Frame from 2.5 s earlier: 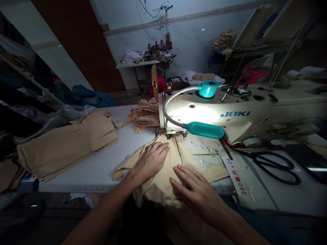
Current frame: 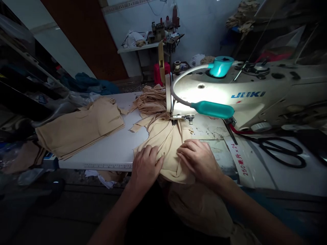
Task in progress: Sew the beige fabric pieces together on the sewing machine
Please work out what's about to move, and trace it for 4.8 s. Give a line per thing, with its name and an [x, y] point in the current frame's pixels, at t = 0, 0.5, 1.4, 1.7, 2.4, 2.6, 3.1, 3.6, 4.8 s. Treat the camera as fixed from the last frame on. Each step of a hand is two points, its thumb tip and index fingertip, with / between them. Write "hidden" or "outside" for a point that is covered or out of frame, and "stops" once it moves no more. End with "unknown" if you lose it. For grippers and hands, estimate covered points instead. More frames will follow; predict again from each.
left hand: [161, 156]/[161, 153] [171, 162]/[174, 165] [162, 138]/[155, 136] [164, 131]/[157, 132] [178, 171]/[179, 161] [176, 172]/[179, 165] [178, 175]/[183, 170] [175, 176]/[181, 171] [170, 135]/[172, 126]
right hand: [179, 155]/[177, 155] [180, 153]/[177, 153] [182, 154]/[175, 151] [182, 155]/[177, 152] [190, 171]/[185, 167] [189, 173]/[187, 170] [186, 166]/[181, 162] [187, 166]/[180, 159] [178, 155]/[173, 145]

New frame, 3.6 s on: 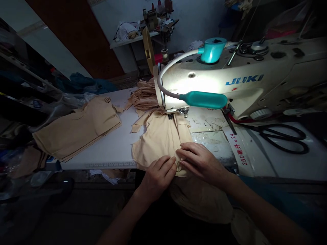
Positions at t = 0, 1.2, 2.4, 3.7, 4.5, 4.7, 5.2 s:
left hand: [173, 170]/[178, 165] [166, 130]/[169, 121] [160, 155]/[168, 152] [166, 138]/[165, 137] [166, 146]/[171, 143] [165, 147]/[171, 143] [165, 152]/[171, 144]
right hand: [184, 160]/[177, 153] [175, 149]/[170, 139] [177, 153]/[169, 151] [177, 144]/[170, 143] [179, 144]/[173, 142] [176, 145]/[171, 141] [176, 153]/[170, 144]

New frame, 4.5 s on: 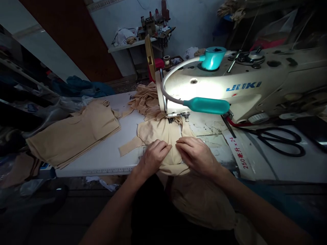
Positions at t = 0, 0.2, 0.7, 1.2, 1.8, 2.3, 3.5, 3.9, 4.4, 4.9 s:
beige fabric garment: [166, 140] [164, 140] [164, 139] [166, 137] [165, 137] [163, 133] [162, 133] stops
left hand: [167, 150]/[172, 147] [166, 151]/[172, 147] [166, 156]/[172, 149] [168, 148]/[172, 142] [167, 133]/[171, 127] [163, 124]/[166, 123] [167, 137]/[168, 125] [170, 142]/[171, 134] [169, 138]/[172, 136] [171, 141]/[172, 142]
right hand: [180, 149]/[174, 147] [177, 150]/[171, 145] [177, 158]/[171, 148] [176, 151]/[170, 142] [175, 135]/[169, 128] [171, 137]/[171, 131] [178, 134]/[173, 127] [177, 142]/[171, 134] [178, 148]/[174, 143] [178, 149]/[174, 143]

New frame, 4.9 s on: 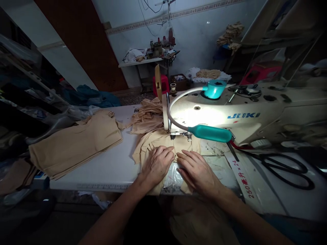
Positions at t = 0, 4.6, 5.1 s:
beige fabric garment: [165, 147] [149, 119] [149, 119]
beige fabric garment panel: [78, 143] [90, 135] [74, 137]
left hand: [172, 159]/[173, 160] [101, 114]/[99, 112] [97, 124]/[100, 127]

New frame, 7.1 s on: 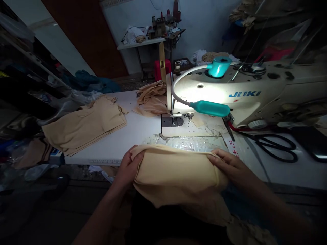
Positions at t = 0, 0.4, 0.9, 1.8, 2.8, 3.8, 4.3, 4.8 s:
beige fabric garment panel: [176, 174] [174, 147] [172, 140] [170, 140] [174, 139] stops
small beige fabric piece: hidden hidden hidden hidden [245, 223] [260, 234] [205, 191] [130, 126]
left hand: [144, 149]/[143, 155] [154, 127]/[148, 125] [162, 127]/[163, 121] [162, 130]/[159, 119] [188, 177]/[197, 175] [247, 218]/[245, 220] [207, 185]/[208, 188] [125, 86]/[127, 92]
right hand: [207, 153]/[209, 161] [192, 123]/[193, 123] [189, 134]/[185, 131] [180, 141]/[182, 127] [232, 195]/[232, 200] [249, 212]/[248, 211] [211, 180]/[208, 173] [198, 145]/[194, 147]

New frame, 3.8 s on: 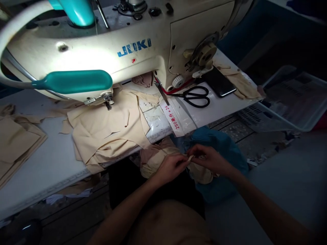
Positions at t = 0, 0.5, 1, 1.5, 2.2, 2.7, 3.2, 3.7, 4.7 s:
beige fabric garment panel: [110, 128] [110, 128] [110, 128] [116, 138] [116, 139] [120, 139] [120, 140] [120, 139] [115, 142]
small beige fabric piece: [198, 169] [148, 168] [7, 152] [68, 131] [69, 129] [74, 128] stops
left hand: [190, 163]/[190, 164] [147, 162]/[152, 162] outside [101, 131]/[108, 126] [98, 125]/[103, 125] [104, 129]/[112, 123] [106, 131]/[114, 125] [106, 131]/[113, 124] [111, 126]/[112, 116]
right hand: [190, 158]/[191, 157] [150, 156]/[149, 150] [123, 130]/[129, 131] [106, 114]/[115, 116] [104, 112]/[110, 113] [109, 112]/[112, 113] [111, 113]/[112, 114] [112, 111]/[113, 113] [117, 138]/[113, 126]

